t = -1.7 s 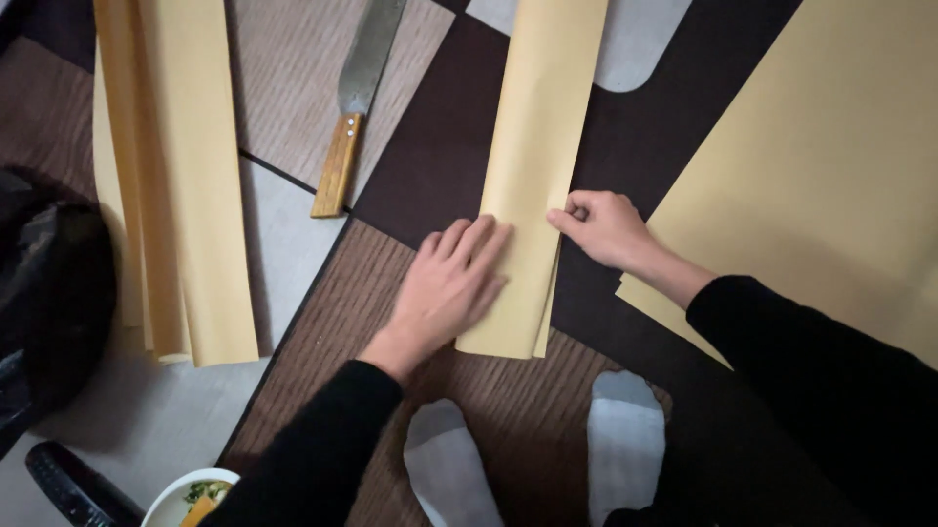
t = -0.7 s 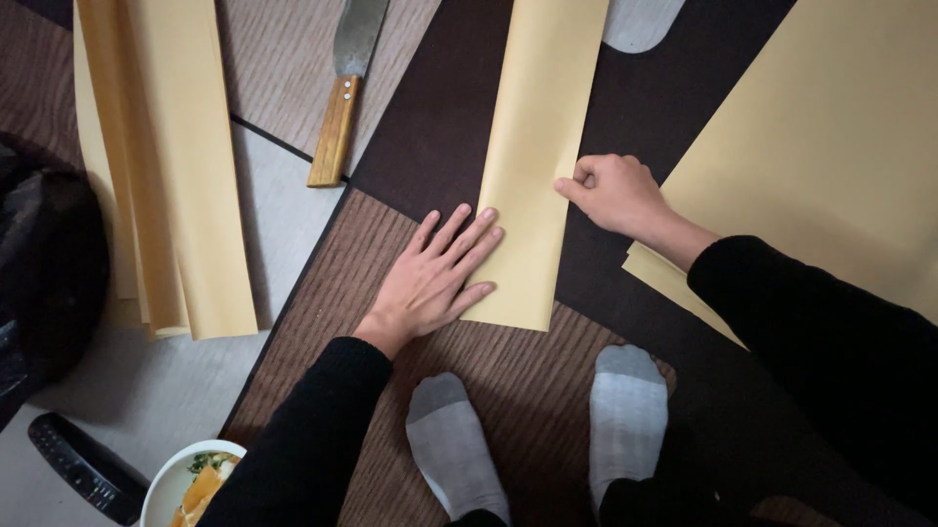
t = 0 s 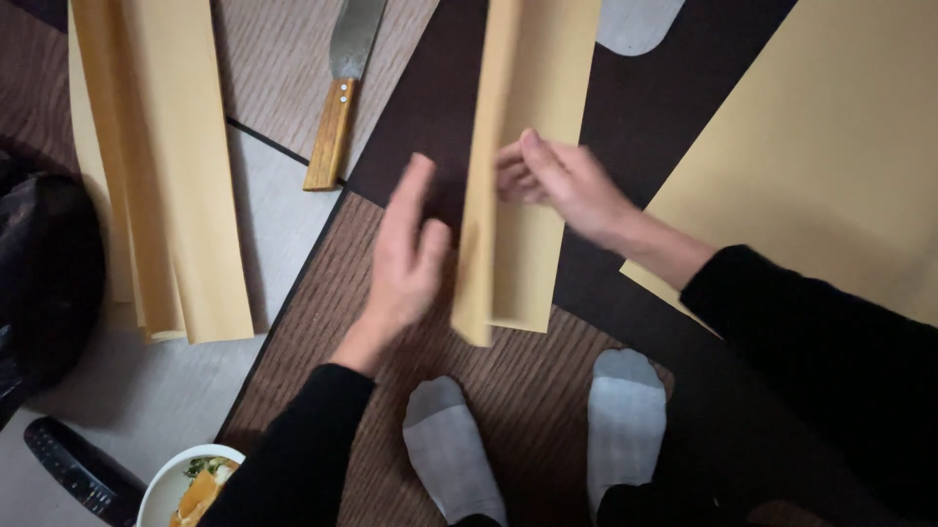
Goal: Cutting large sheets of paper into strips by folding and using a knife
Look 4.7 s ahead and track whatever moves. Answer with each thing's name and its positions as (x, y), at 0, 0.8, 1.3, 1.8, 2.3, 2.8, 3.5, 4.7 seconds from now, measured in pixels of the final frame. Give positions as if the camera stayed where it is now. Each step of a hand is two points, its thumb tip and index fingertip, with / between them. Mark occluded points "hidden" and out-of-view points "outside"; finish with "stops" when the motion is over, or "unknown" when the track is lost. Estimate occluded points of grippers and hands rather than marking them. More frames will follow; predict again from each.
long folded yellow paper strip: (526, 141) (523, 140) (550, 142) (558, 143) (559, 144) (558, 148) (553, 152) (560, 159)
left hand: (442, 228)/(429, 164) (438, 254)/(406, 206) (493, 284)/(495, 219) (485, 268)/(501, 215) (497, 282)/(514, 225) (499, 284)/(514, 230) (501, 284)/(516, 231) (505, 289)/(520, 234)
right hand: (528, 132)/(491, 165) (545, 240)/(508, 214) (514, 194)/(524, 196) (545, 193)/(558, 197) (567, 196)/(580, 200) (574, 200)/(587, 204) (576, 197)/(587, 202) (593, 196)/(600, 203)

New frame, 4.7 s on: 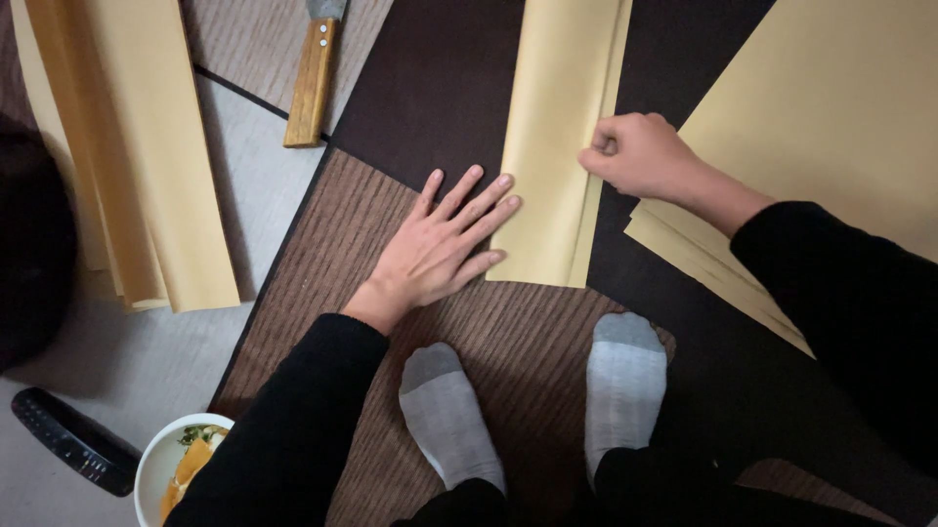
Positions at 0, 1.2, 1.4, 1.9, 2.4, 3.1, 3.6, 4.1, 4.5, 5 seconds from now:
long folded yellow paper strip: (561, 117) (568, 118) (565, 116) (564, 115) (566, 113) (569, 97) (573, 68) (565, 59) (565, 59) (562, 82)
right hand: (596, 158)/(603, 166) (609, 161)/(620, 168) (605, 162)/(615, 168) (607, 160)/(616, 171) (606, 161)/(615, 170) (596, 164)/(608, 152) (512, 215)/(491, 178) (507, 178)/(490, 136) (545, 161)/(539, 115) (588, 122)/(605, 132)

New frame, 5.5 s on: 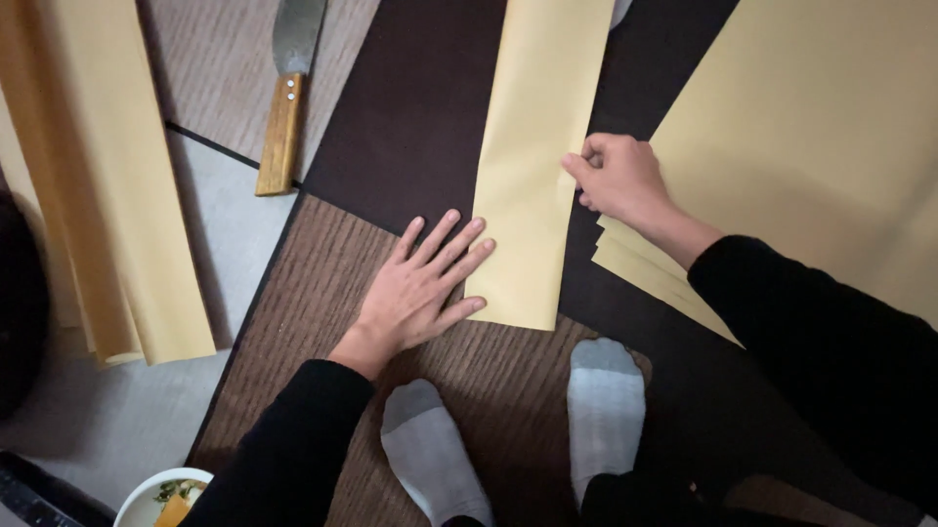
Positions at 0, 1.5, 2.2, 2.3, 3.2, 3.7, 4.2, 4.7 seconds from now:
long folded yellow paper strip: (536, 143) (535, 160) (531, 156) (533, 155) (542, 146) (541, 133) (534, 112) (548, 87)
left hand: (484, 304)/(492, 240) (490, 302)/(496, 244) (489, 312)/(495, 245) (487, 314)/(491, 247) (469, 298)/(481, 240) (460, 320)/(477, 245) (457, 309)/(474, 235) (459, 297)/(476, 223)
right hand: (573, 164)/(578, 176) (532, 295)/(522, 208) (530, 301)/(520, 208) (510, 278)/(504, 207) (483, 251)/(466, 207) (484, 238)/(467, 195) (481, 130)/(469, 100) (480, 147)/(466, 108)

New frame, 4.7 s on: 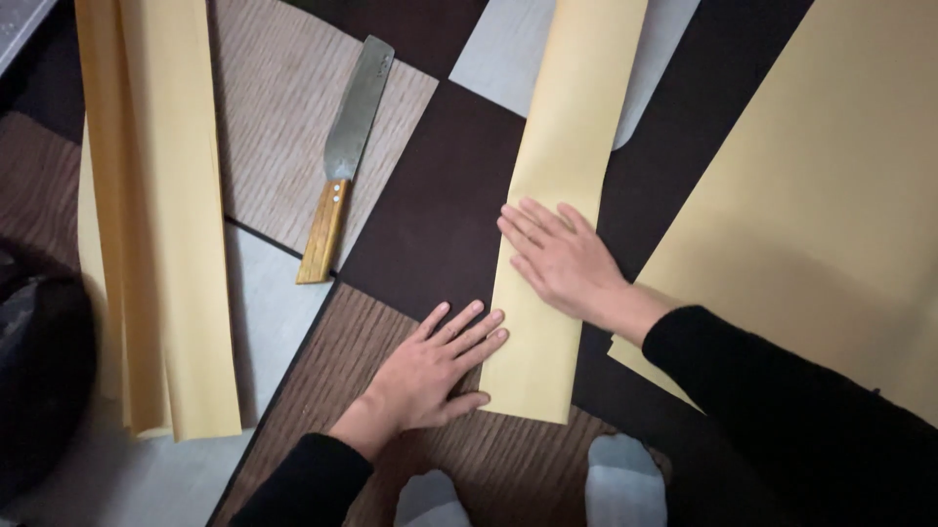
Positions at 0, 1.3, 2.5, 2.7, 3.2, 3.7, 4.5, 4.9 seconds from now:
left hand: (485, 404)/(505, 332) (517, 207)/(526, 153) (520, 211)/(536, 154) stops
right hand: (512, 260)/(501, 222) (518, 158)/(514, 114) (542, 25)/outside (528, 48)/(540, 9) (527, 44)/outside outside outside outside

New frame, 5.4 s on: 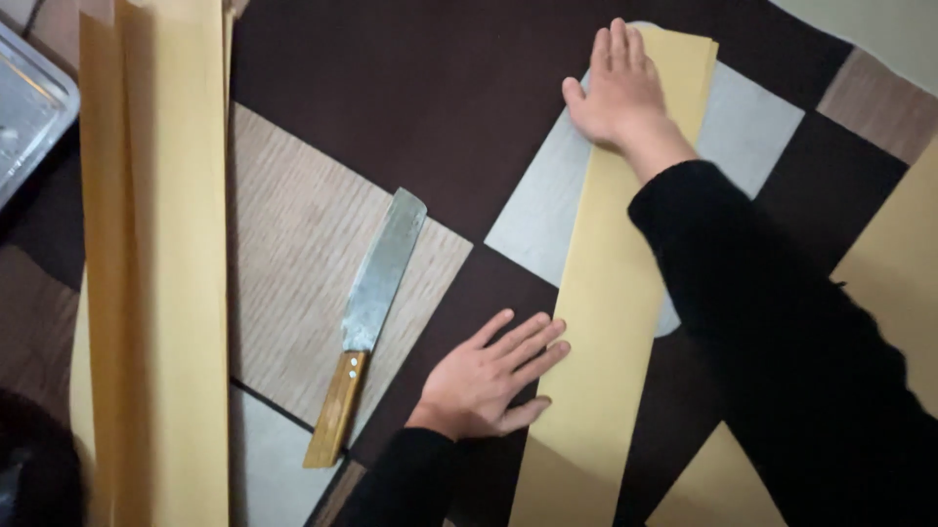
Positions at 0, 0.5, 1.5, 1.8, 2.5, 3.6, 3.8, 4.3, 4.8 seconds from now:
long folded yellow paper strip: (610, 300) (610, 300) (610, 300) (538, 311) (468, 473) stops
wooden-handled knife: (362, 328) (362, 328) (362, 328) (362, 328) (362, 328) outside outside outside outside
left hand: (545, 401)/(564, 340) (547, 406)/(565, 346) outside (438, 514)/(459, 461) (404, 480)/(403, 447) outside outside outside outside
right hand: (574, 80)/(605, 30) (540, 231)/(566, 179) (525, 370)/(545, 313) (506, 381)/(518, 322) (501, 494)/(475, 394) (495, 474)/(472, 394) (496, 473)/(473, 395) (489, 447)/(475, 382) (452, 425)/(470, 364)

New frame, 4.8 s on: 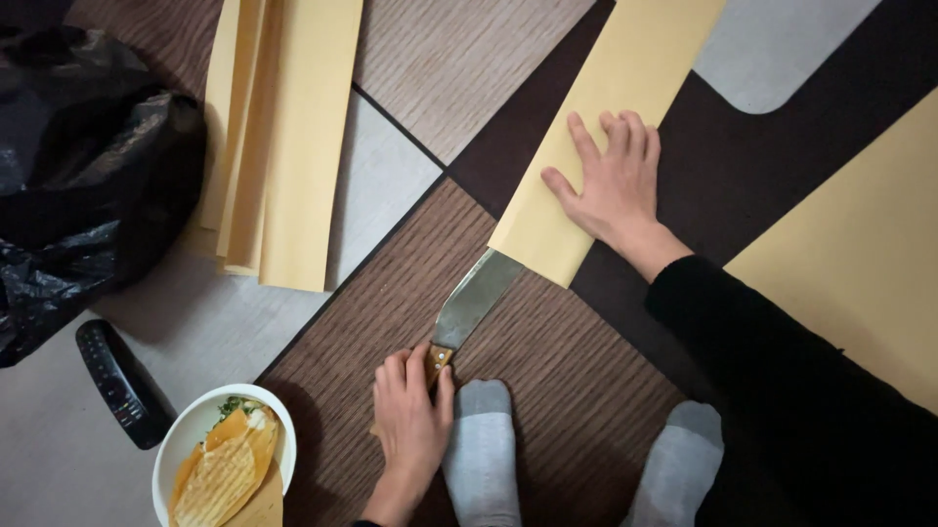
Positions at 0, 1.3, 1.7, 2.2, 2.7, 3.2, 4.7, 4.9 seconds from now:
wooden-handled knife: (454, 326) (452, 329) (451, 325) (451, 333) (456, 324) (463, 303) (477, 275) (479, 269)
left hand: (447, 373)/(426, 344) (446, 376)/(423, 347) (443, 372)/(422, 341) (444, 382)/(422, 352) (447, 371)/(426, 342) (452, 349)/(432, 320) (463, 320)/(443, 290) (465, 312)/(446, 283)
right hand: (548, 170)/(579, 117) (549, 181)/(577, 119) (549, 182)/(577, 120) (550, 195)/(576, 129) (549, 196)/(575, 132) (549, 199)/(575, 134) (548, 218)/(589, 147) (549, 218)/(589, 147)

